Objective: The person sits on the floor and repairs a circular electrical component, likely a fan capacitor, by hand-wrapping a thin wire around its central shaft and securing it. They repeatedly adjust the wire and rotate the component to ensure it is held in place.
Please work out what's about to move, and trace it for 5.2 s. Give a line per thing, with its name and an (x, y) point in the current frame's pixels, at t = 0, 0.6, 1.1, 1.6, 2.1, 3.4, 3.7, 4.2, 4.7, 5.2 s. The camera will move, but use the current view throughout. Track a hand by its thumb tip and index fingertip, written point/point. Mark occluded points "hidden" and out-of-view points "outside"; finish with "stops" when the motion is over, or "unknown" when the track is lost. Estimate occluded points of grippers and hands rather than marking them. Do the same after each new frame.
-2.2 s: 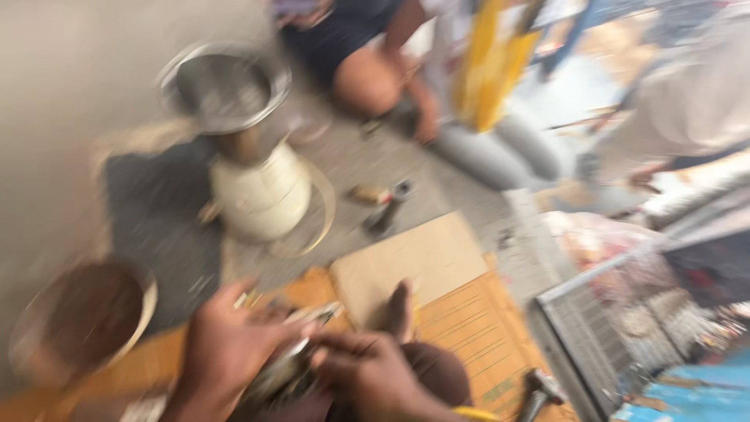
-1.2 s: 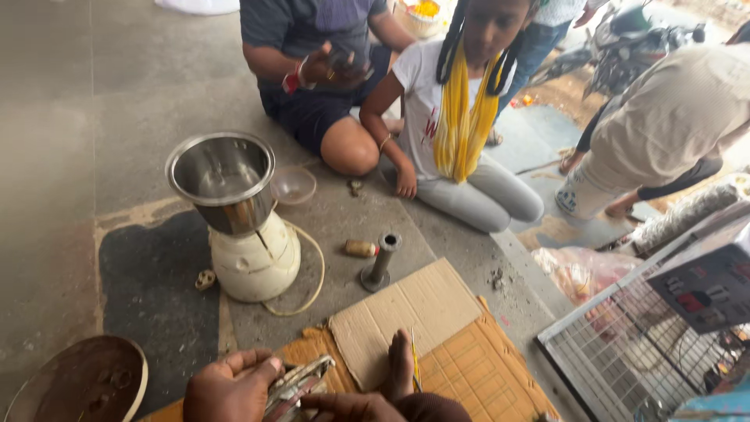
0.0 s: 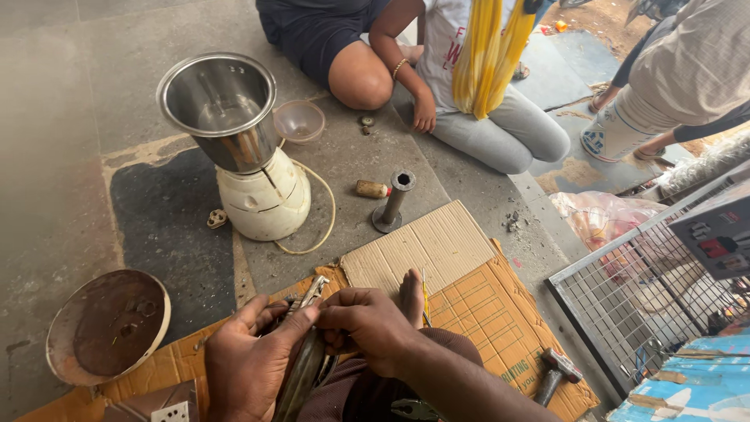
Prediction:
round metal fan motor housing with shaft: (302, 346) (297, 337) (286, 340) (319, 317) (305, 332) (295, 325) (288, 325) (276, 321) (281, 315) (280, 316)
thin twisted metal wire: hidden (317, 303) (304, 294) (350, 298) (376, 310) (297, 331) (298, 335) (311, 311) (325, 286) (316, 281)
left hand: (309, 303)/(272, 300) (296, 304)/(265, 276) (259, 303)/(236, 284) (335, 318)/(315, 297) (348, 351)/(325, 305) (335, 346)/(315, 309) (330, 339)/(315, 313) (316, 330)/(301, 303) (295, 297)/(291, 286) (293, 298)/(290, 287)
right hand: (322, 313)/(321, 317) (326, 310)/(324, 313) (321, 306)/(318, 309) (362, 315)/(352, 299) (382, 331)/(369, 319) (389, 341)/(386, 321) (393, 336)/(391, 319) (377, 332)/(377, 318) (348, 323)/(331, 301) (337, 317)/(314, 308)

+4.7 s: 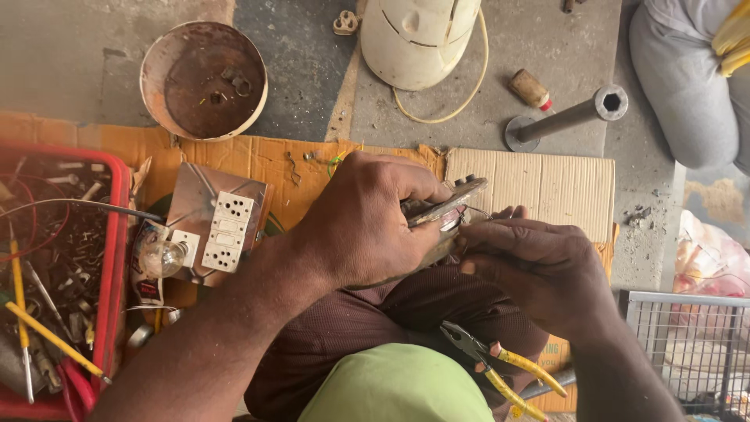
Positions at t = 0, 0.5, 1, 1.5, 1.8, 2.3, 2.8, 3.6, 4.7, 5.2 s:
round metal fan motor housing with shaft: (420, 229) (414, 226) (420, 219) (422, 221) (426, 228) (434, 238) (434, 242) (393, 214) (392, 221) (396, 219)
thin twisted metal wire: (469, 211) (471, 205) (471, 216) (483, 220) (485, 226) hidden hidden (394, 204) (399, 216) (395, 215)
left hand: (450, 218)/(451, 200) (446, 216)/(444, 197) (432, 218)/(426, 215) (434, 229)/(436, 209) (430, 234)/(441, 217) (440, 243)/(447, 218) (437, 253)/(448, 223) (429, 259)/(445, 223) (444, 262)/(453, 223) (453, 254)/(455, 219)
right hand: (471, 271)/(469, 235) (468, 261)/(454, 238) (477, 245)/(484, 240) (482, 246)/(508, 251) (483, 250)/(510, 254) (470, 258)/(493, 264) (483, 268)/(493, 251) (485, 274)/(499, 254) (483, 258)/(484, 240) (490, 250)/(496, 231)

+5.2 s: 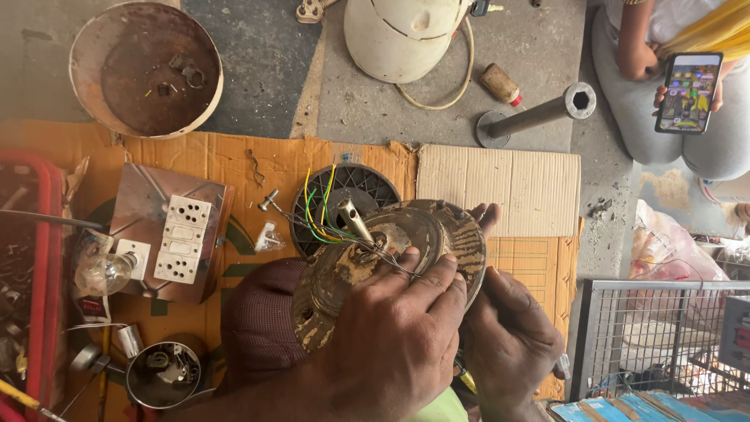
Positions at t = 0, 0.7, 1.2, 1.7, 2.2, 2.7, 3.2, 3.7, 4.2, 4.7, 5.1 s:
round metal fan motor housing with shaft: (389, 274) (379, 277) (379, 275) (381, 276) (379, 274) (379, 270) (402, 244) (407, 239) (404, 244) (404, 242) (392, 236)
thin twisted metal wire: (384, 258) (378, 249) (370, 238) (371, 235) (379, 216) (366, 217) (316, 157) (326, 145) (446, 217) (353, 138) (350, 164)
left hand: (453, 319)/(456, 279) (433, 326)/(452, 286) (438, 321)/(451, 280) (438, 323)/(450, 285) (436, 319)/(453, 284) (440, 314)/(451, 280) (409, 245)/(423, 222) (425, 242)/(426, 222) (428, 236)/(438, 208) (416, 238)/(428, 209) (390, 242)/(414, 217)
right hand: (483, 294)/(491, 274) (471, 311)/(482, 289) (466, 300)/(481, 288) (479, 303)/(485, 290) (477, 305)/(483, 296) (484, 290)/(492, 282) (458, 239)/(466, 228) (453, 234)/(459, 222) (444, 239)/(454, 231) (428, 234)/(437, 240) (412, 246)/(422, 223)

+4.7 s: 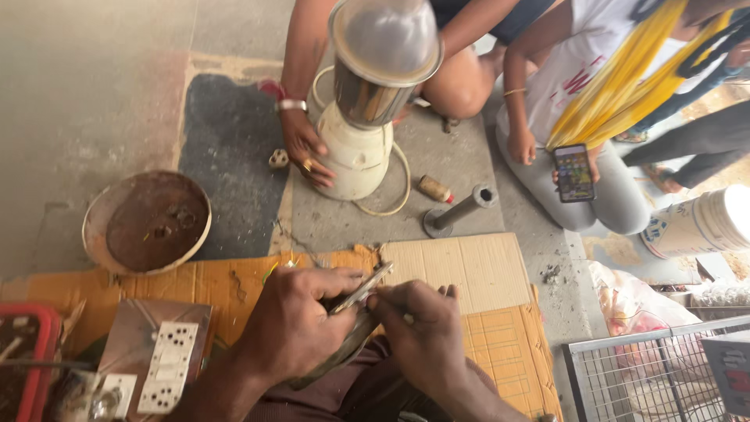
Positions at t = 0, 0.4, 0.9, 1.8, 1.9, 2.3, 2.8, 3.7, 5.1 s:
round metal fan motor housing with shaft: (348, 311) (346, 313) (365, 334) (353, 331) (353, 331) (336, 325) (340, 313) (324, 300) (337, 313)
thin twisted metal wire: (302, 244) (303, 262) (321, 251) (358, 229) (376, 240) (371, 280) (389, 273) (391, 261) (399, 289)
left hand: (356, 305)/(362, 282) (345, 318)/(361, 295) (355, 342)/(378, 335) (354, 301)/(353, 285) (354, 299)/(353, 286) (351, 308)/(348, 293) (349, 299)/(350, 285) (325, 338)/(308, 316) (349, 337)/(309, 289)
right hand: (372, 305)/(381, 308) (363, 317)/(367, 297) (385, 346)/(382, 324) (396, 341)/(390, 334) (395, 340)/(391, 333) (404, 348)/(381, 334) (388, 343)/(369, 327) (380, 353)/(366, 342) (385, 342)/(365, 329)

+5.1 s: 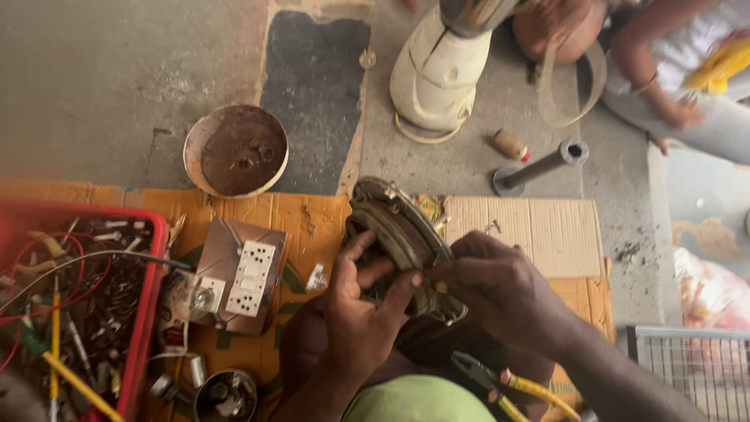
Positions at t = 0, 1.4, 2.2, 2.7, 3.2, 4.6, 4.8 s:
round metal fan motor housing with shaft: (404, 251) (415, 248) (418, 248) (415, 246) (415, 246) (426, 242) (423, 238)
thin twisted metal wire: (469, 234) (503, 218) (528, 236) (535, 246) (560, 264) (516, 249) (527, 248)
left hand: (415, 273)/(378, 227) (403, 255)/(371, 190) (414, 253)/(383, 191) (402, 253)/(381, 190) (406, 249)/(378, 192) (414, 238)/(380, 194) (414, 237)/(380, 193)
right hand: (449, 284)/(431, 269) (450, 289)/(440, 272) (447, 285)/(440, 270) (437, 283)/(457, 252) (441, 274)/(472, 233) (530, 253)/(541, 226) (483, 285)/(487, 268)

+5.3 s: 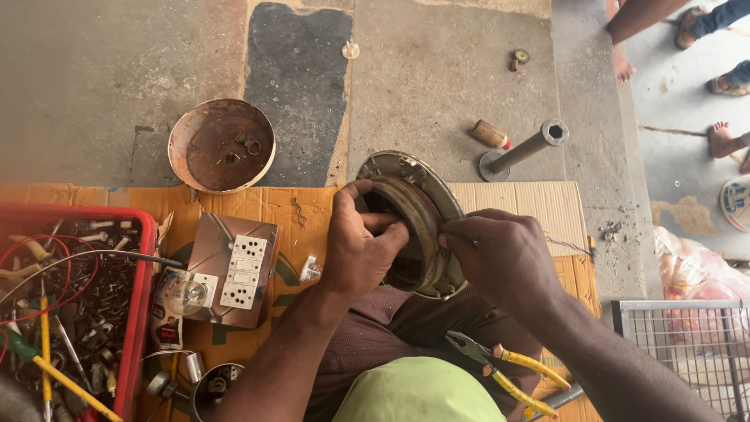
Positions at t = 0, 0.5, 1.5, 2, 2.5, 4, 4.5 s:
thin twisted metal wire: (551, 240) (557, 238) (551, 247) (477, 234) (474, 232) (521, 266) (470, 253)
left hand: (402, 224)/(368, 186) (401, 223)/(379, 189) (406, 226)/(375, 171) (393, 225)/(365, 175) (388, 223)/(364, 182) (398, 226)/(386, 178) (405, 226)/(390, 175)
right hand: (447, 238)/(444, 227) (447, 239)/(445, 227) (436, 243)/(436, 229) (491, 245)/(484, 211) (497, 238)/(487, 227) (497, 255)/(478, 256) (483, 257)/(474, 247)

